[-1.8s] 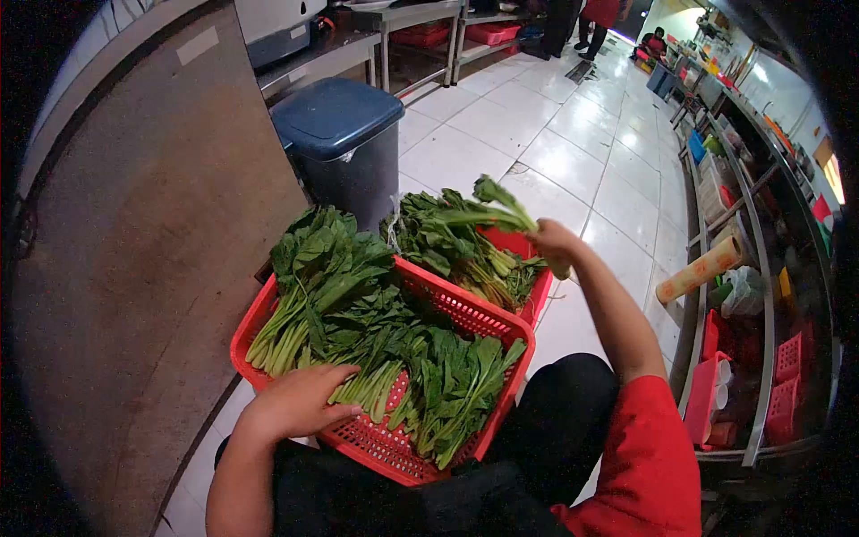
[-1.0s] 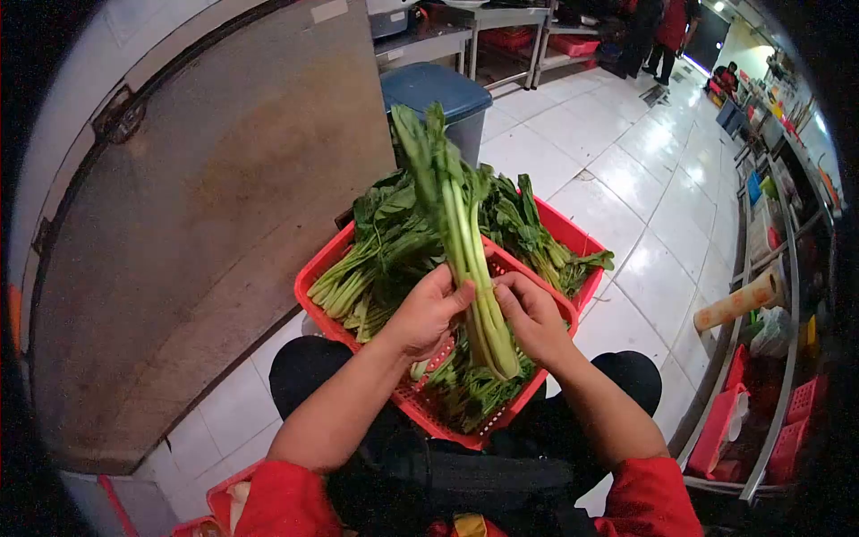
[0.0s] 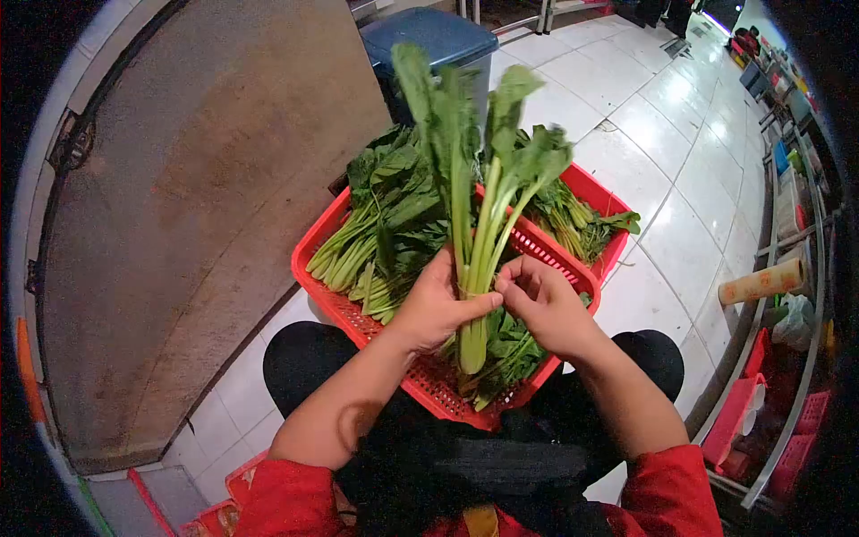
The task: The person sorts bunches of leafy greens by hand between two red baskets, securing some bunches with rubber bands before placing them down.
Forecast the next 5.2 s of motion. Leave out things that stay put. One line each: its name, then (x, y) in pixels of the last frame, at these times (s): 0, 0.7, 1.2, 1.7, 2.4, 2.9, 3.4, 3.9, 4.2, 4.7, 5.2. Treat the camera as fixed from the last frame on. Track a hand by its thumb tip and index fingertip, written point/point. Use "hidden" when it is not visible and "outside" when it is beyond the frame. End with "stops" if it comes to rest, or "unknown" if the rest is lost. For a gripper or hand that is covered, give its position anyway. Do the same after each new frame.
bunch of long-stemmed leafy greens: (476, 208) (477, 213) (417, 211) (439, 206) (384, 177) (208, 187) (242, 182) (454, 203) (499, 223) (389, 200) (396, 207)
left hand: (499, 298)/(484, 241) (491, 288)/(476, 232) (440, 252)/(432, 220) (468, 253)/(458, 227) (404, 212)/(404, 203) (230, 210)/(235, 194) (257, 206)/(265, 196) (441, 257)/(438, 225) (469, 269)/(473, 256) (376, 235)/(374, 217) (401, 262)/(403, 243)
right hand: (499, 290)/(500, 290) (507, 266)/(505, 246) (639, 210)/(640, 212) (517, 244)/(518, 224) (542, 253)/(514, 240) (410, 210)/(421, 205) (365, 253)/(370, 224) (448, 238)/(463, 186) (492, 248)/(493, 231) (528, 339)/(515, 287) (526, 384)/(506, 371)

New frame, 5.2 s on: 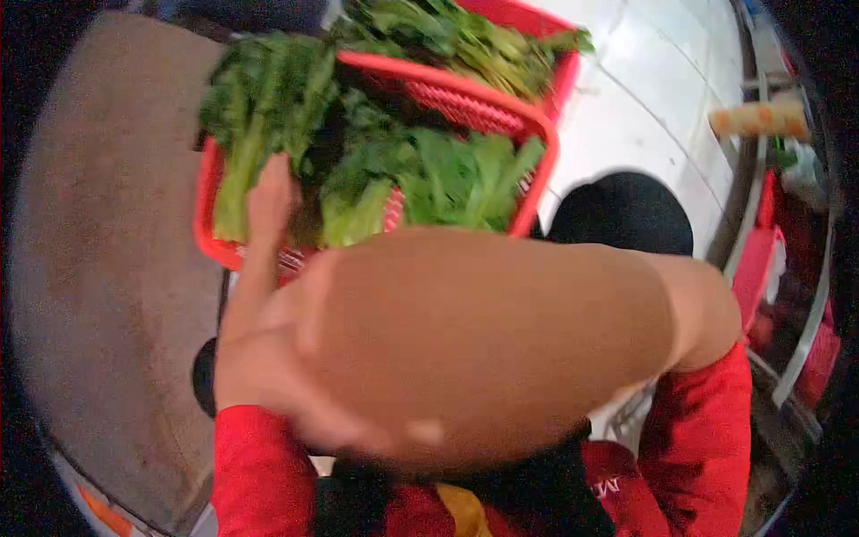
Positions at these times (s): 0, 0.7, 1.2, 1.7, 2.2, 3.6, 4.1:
bunch of leafy greens with splayed stalks: hidden hidden hidden (445, 29) (456, 22) (269, 84) (289, 97)
left hand: (291, 182)/(285, 161) (349, 202)/(346, 184) (349, 204)/(334, 175) (261, 234)/(252, 188) (272, 233)/(264, 176) (274, 136)/(295, 100) (295, 134)/(307, 103)
right hand: (401, 375)/(358, 361) (385, 324)/(377, 313) (394, 256)/(394, 241) (501, 71)/(511, 65) (499, 59)/(504, 36) (334, 94)/(346, 76) (196, 391)/(152, 337)

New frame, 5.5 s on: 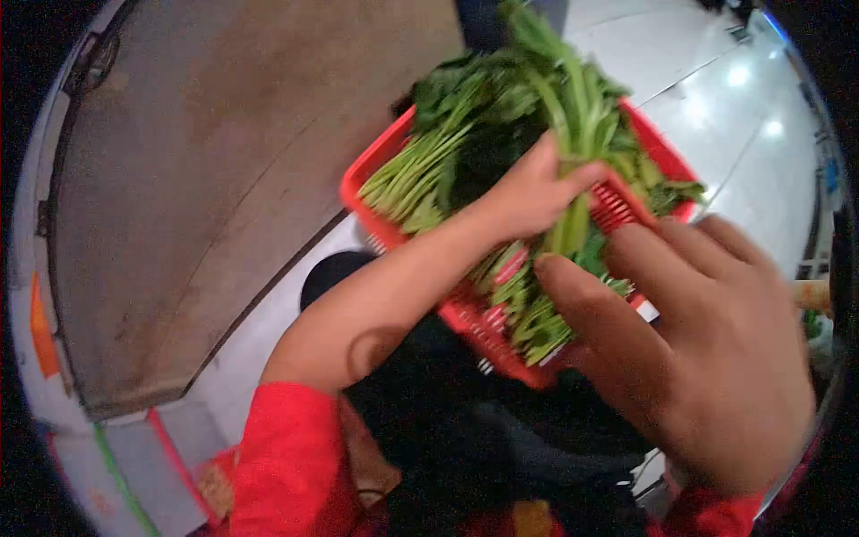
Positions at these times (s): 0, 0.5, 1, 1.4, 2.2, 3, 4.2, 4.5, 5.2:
bunch of leafy greens with splayed stalks: (577, 128) (567, 129) (547, 112) (551, 103) (584, 110) (583, 127) (587, 127) (597, 124) (591, 119)
left hand: (600, 173)/(594, 145) (594, 164)/(585, 143) (606, 164)/(570, 122) (589, 159)/(570, 121) (604, 171)/(595, 131) (610, 226)/(588, 161) (586, 184)/(569, 139) (595, 181)/(570, 159) (578, 139)/(576, 121)
right hand: (604, 334)/(582, 264) (603, 291)/(614, 259) (596, 198)/(601, 147) (620, 180)/(613, 135) (608, 179)/(625, 156) (630, 195)/(632, 173) (614, 182)/(622, 171) (614, 178)/(617, 162) (640, 194)/(648, 189)

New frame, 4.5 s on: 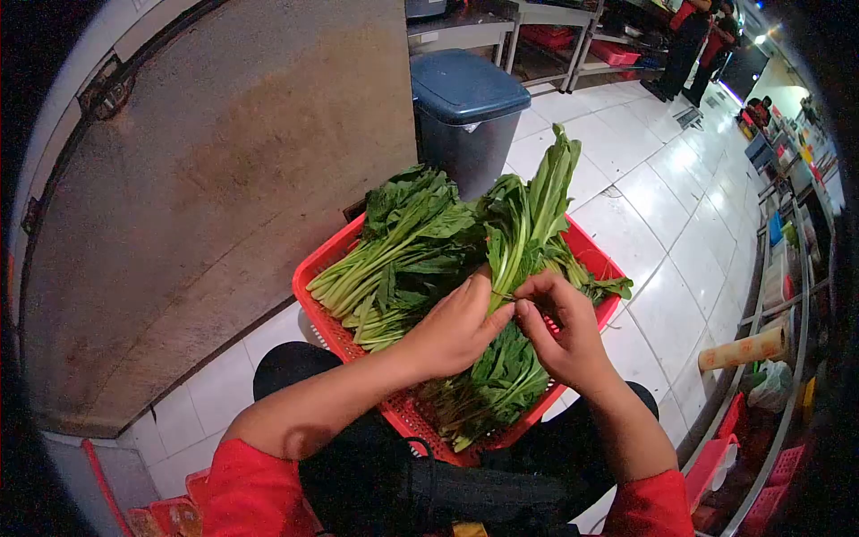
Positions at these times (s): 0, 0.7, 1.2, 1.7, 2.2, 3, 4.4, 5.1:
bunch of leafy greens with splayed stalks: (517, 255) (514, 252) (494, 237) (477, 224) (449, 207) (303, 172) (283, 200) (341, 196)
left hand: (506, 309)/(488, 289) (492, 279)/(496, 258) (473, 253)/(488, 258) (482, 270)/(494, 262) (486, 273)/(470, 245) (326, 185)/(319, 177) (302, 207)/(298, 187) (347, 207)/(350, 191)
right hand: (520, 308)/(524, 295) (540, 322)/(546, 318) (621, 274)/(625, 272) (509, 339)/(527, 293) (512, 314)/(507, 280) (639, 230)/(619, 214) (415, 309)/(414, 309) (419, 319)/(433, 322)

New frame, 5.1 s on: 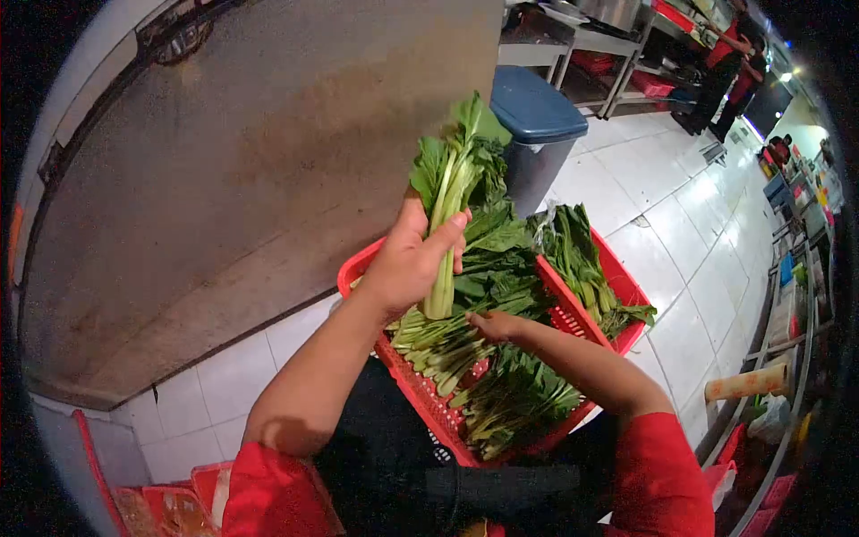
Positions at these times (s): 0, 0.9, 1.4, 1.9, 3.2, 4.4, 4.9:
bunch of leafy greens with splayed stalks: (454, 201) (543, 250) (504, 263) (434, 257) (493, 259) (550, 275) (532, 266)
left hand: (463, 214)/(461, 198) (531, 267)/(520, 215) (421, 208)/(463, 202) (366, 169)/(400, 151) (496, 268)/(462, 214) (512, 282)/(482, 221) (503, 285)/(505, 235)
right hand: (465, 328)/(475, 332) (563, 268)/(552, 257) (682, 226)/(663, 226) (476, 319)/(490, 305) (497, 321)/(481, 297) (543, 285)/(527, 250) (544, 313)/(534, 256)

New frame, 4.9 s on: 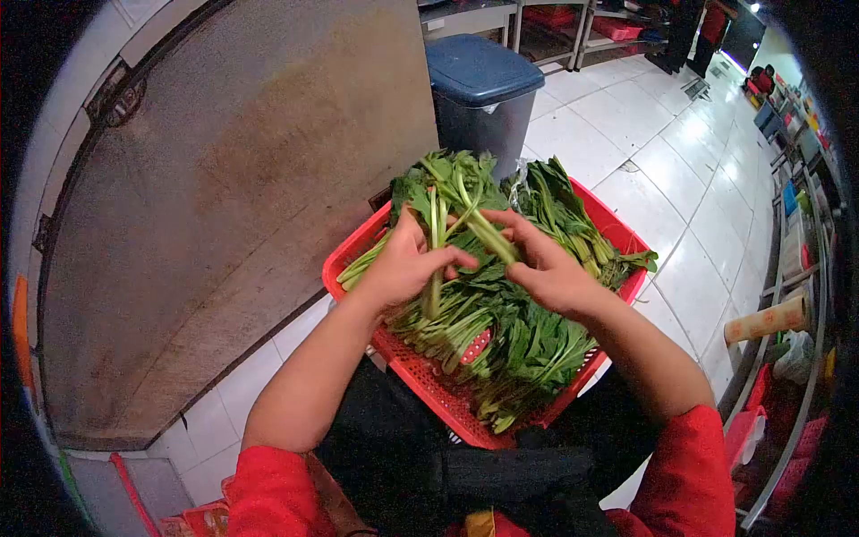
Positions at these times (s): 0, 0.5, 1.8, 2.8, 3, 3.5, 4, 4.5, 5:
bunch of leafy greens with splayed stalks: (443, 222) (352, 219) (323, 184) (464, 273) (494, 294) (494, 294) (494, 294) hidden hidden
left hand: (456, 250)/(452, 199) (340, 233)/(349, 203) (342, 202)/(341, 158) (434, 301)/(424, 280) (466, 285)/(449, 249) unknown
right hand: (505, 272)/(484, 214) (607, 224)/(609, 228) (495, 322)/(487, 302) (588, 314)/(576, 277) (602, 300)/(592, 266) (616, 282)/(607, 260) (616, 284)/(604, 262) (617, 283)/(603, 260) (569, 401)/(561, 372)

